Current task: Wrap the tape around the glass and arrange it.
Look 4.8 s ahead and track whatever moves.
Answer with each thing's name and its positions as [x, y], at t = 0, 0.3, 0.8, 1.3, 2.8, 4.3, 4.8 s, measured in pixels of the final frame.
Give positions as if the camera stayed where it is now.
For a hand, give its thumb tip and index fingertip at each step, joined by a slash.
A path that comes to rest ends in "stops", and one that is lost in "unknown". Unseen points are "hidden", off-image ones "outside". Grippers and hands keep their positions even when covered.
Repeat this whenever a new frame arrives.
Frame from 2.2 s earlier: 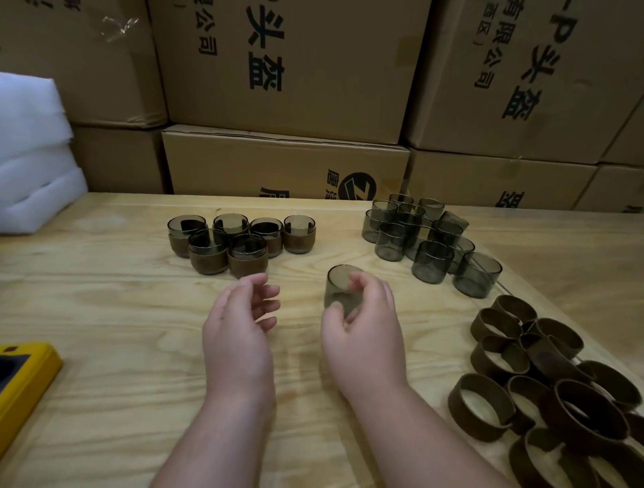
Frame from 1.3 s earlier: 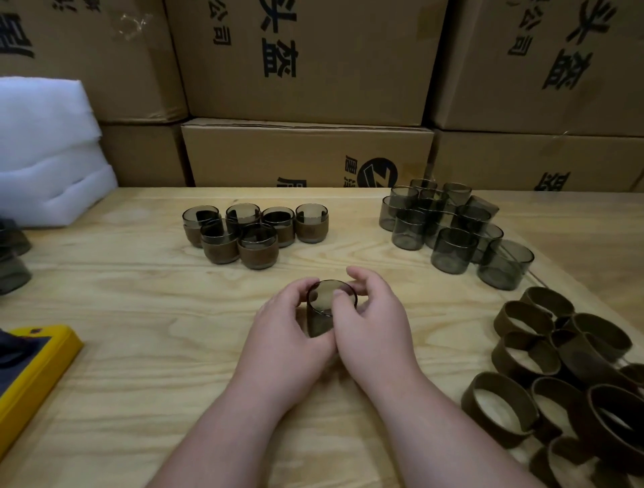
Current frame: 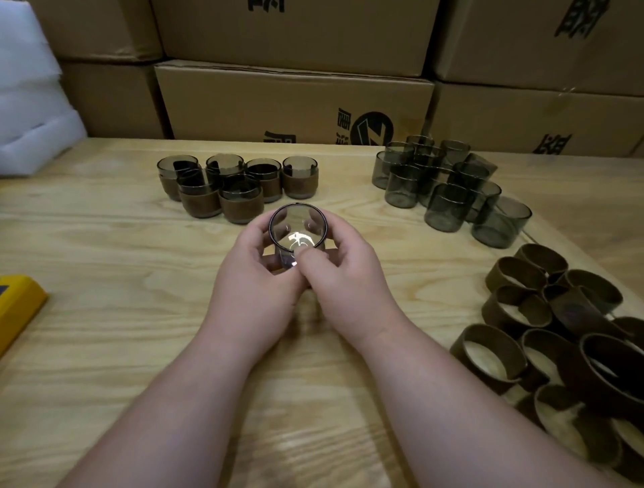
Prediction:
smoky glass cup: [298, 233] [306, 238] [316, 251] [313, 252] [316, 251] [317, 257] [317, 261]
left hand: [324, 262]/[303, 209] [316, 274]/[308, 215] [336, 289]/[325, 224] [330, 287]/[324, 226] [341, 289]/[335, 224] [333, 289]/[336, 226] [338, 291]/[340, 221]
right hand: [300, 254]/[287, 220] [280, 254]/[302, 219] [326, 210]/[328, 239] [308, 218]/[320, 231] [329, 210]/[327, 231] [317, 214]/[329, 232] [330, 213]/[328, 225]

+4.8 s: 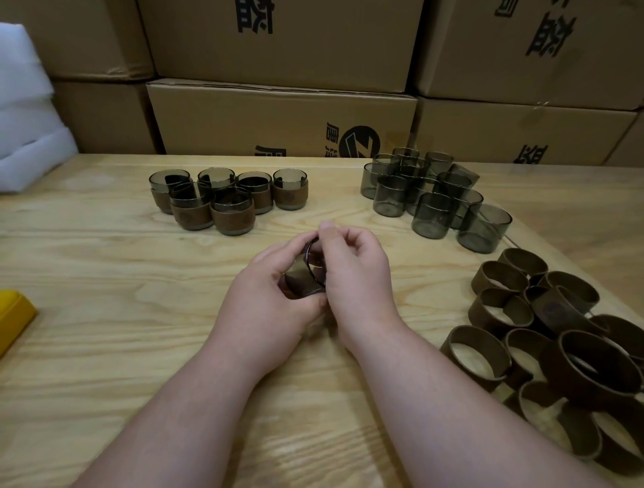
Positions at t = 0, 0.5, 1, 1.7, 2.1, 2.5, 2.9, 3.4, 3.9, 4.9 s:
smoky glass cup: [308, 269] [295, 243] [298, 272] [322, 286] [300, 272] [280, 261] [271, 257] [303, 229] [285, 236] [276, 232]
left hand: [329, 298]/[328, 229] [317, 262]/[276, 229] [269, 223]/[267, 237] [311, 245]/[315, 254] [282, 224]/[300, 233] [253, 229]/[279, 233] [234, 214]/[270, 217] [290, 230]/[282, 213] [278, 224]/[261, 217] [258, 220]/[254, 213]
right hand: [319, 222]/[317, 233] [313, 229]/[291, 229] [299, 237]/[285, 220] [335, 221]/[308, 245] [347, 215]/[318, 241] [273, 237]/[275, 248] [260, 284]/[262, 226] [318, 225]/[315, 210] [319, 262]/[358, 241] [356, 264]/[401, 244]

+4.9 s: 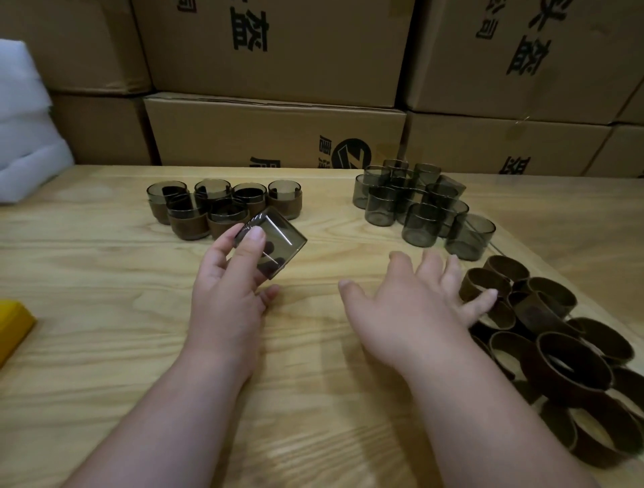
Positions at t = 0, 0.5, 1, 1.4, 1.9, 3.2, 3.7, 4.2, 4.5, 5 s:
smoky glass cup: [272, 242] [265, 247] [263, 254] [301, 266] [315, 282] [321, 290] stops
brown C-shaped band: hidden hidden hidden [376, 284] [350, 281] [295, 243] [302, 243] [320, 256] stops
left hand: [254, 232]/[250, 224] [255, 228]/[273, 231] [251, 243]/[268, 233] [323, 281]/[288, 239] [321, 273]/[291, 239] [281, 237]/[305, 237] [307, 258]/[294, 232] [318, 267]/[308, 245] [316, 274]/[313, 247] [312, 270]/[310, 241]
right hand: [347, 272]/[391, 253] [351, 258]/[362, 237] [342, 283]/[343, 247] [356, 288]/[378, 256] [345, 287]/[320, 249] [312, 258]/[317, 212] [304, 259]/[319, 223] [315, 275]/[328, 248] [327, 277]/[334, 252] [333, 274]/[334, 250]

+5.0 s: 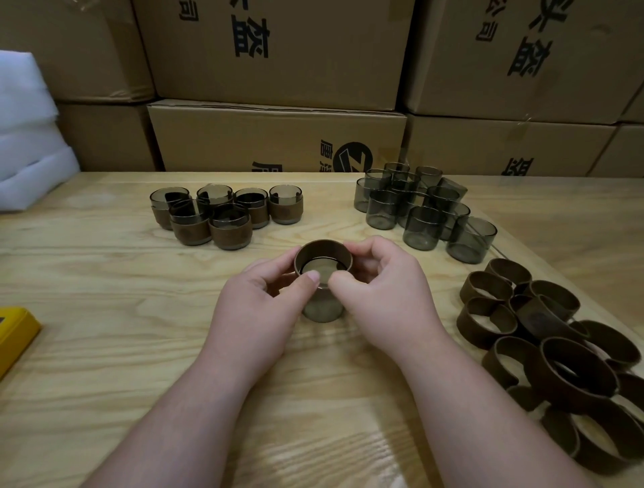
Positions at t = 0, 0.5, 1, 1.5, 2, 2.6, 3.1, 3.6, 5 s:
smoky glass cup: [323, 292] [323, 290] [332, 265] [317, 254] [325, 259] [322, 257] [317, 247] [322, 252] [299, 245]
brown C-shaped band: [323, 263] [322, 272] [320, 251] [314, 245] [322, 251] [321, 255] [315, 252] [321, 244] [299, 254]
left hand: [312, 274]/[310, 246] [315, 278]/[308, 253] [325, 281]/[305, 241] [313, 278]/[299, 243] [317, 283]/[310, 251] [306, 275]/[305, 248] [305, 285]/[294, 229] [322, 273]/[295, 224] [237, 253]/[258, 245]
right hand: [333, 279]/[334, 255] [339, 277]/[333, 262] [326, 263]/[333, 249] [332, 257]/[330, 239] [333, 262]/[336, 252] [327, 271]/[340, 261] [315, 272]/[326, 244] [351, 241]/[314, 261] [282, 253]/[320, 230]

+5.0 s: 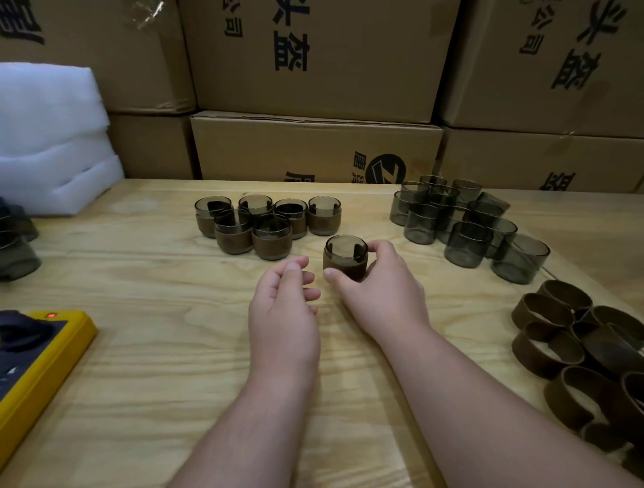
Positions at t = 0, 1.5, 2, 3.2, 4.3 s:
smoky glass cup: [345, 259] [310, 239] stops
brown C-shaped band: [345, 268] [310, 247] stops
smoky glass cup: [467, 244] [460, 236] [364, 246] [366, 287] [376, 302]
left hand: [287, 265]/[308, 258] [301, 277]/[327, 275] [300, 260]/[322, 270] [392, 313]/[371, 272] [391, 342]/[387, 269]
right hand: [326, 266]/[363, 243] [423, 245]/[428, 233] [388, 240]/[395, 235] [376, 285]/[359, 264] [403, 260]/[377, 281]

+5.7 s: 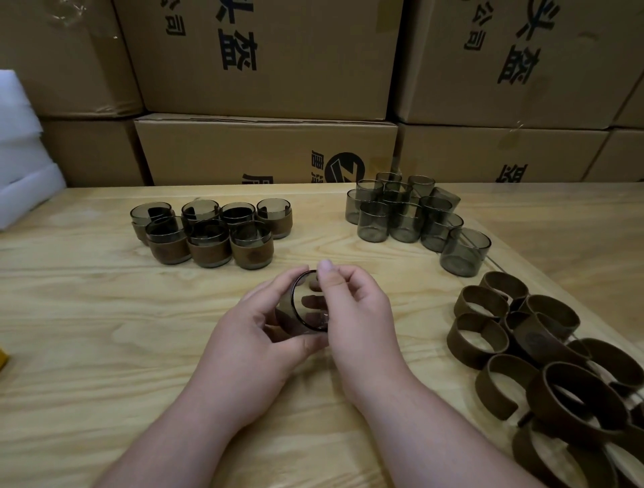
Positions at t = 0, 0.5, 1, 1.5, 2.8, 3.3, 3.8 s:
smoky glass cup: [304, 303] [285, 285] [290, 288] [308, 306] [308, 293] [303, 327] [299, 340]
left hand: [324, 344]/[313, 268] [308, 316]/[299, 259] [307, 323]/[295, 259] [331, 348]/[325, 270] [338, 344]/[288, 272] [281, 288]/[315, 292] unknown
right hand: [315, 258]/[309, 279] [311, 278]/[299, 270] [273, 304]/[294, 267] [336, 255]/[314, 279] [338, 263]/[318, 268] [327, 280]/[294, 258] [301, 301]/[299, 315]

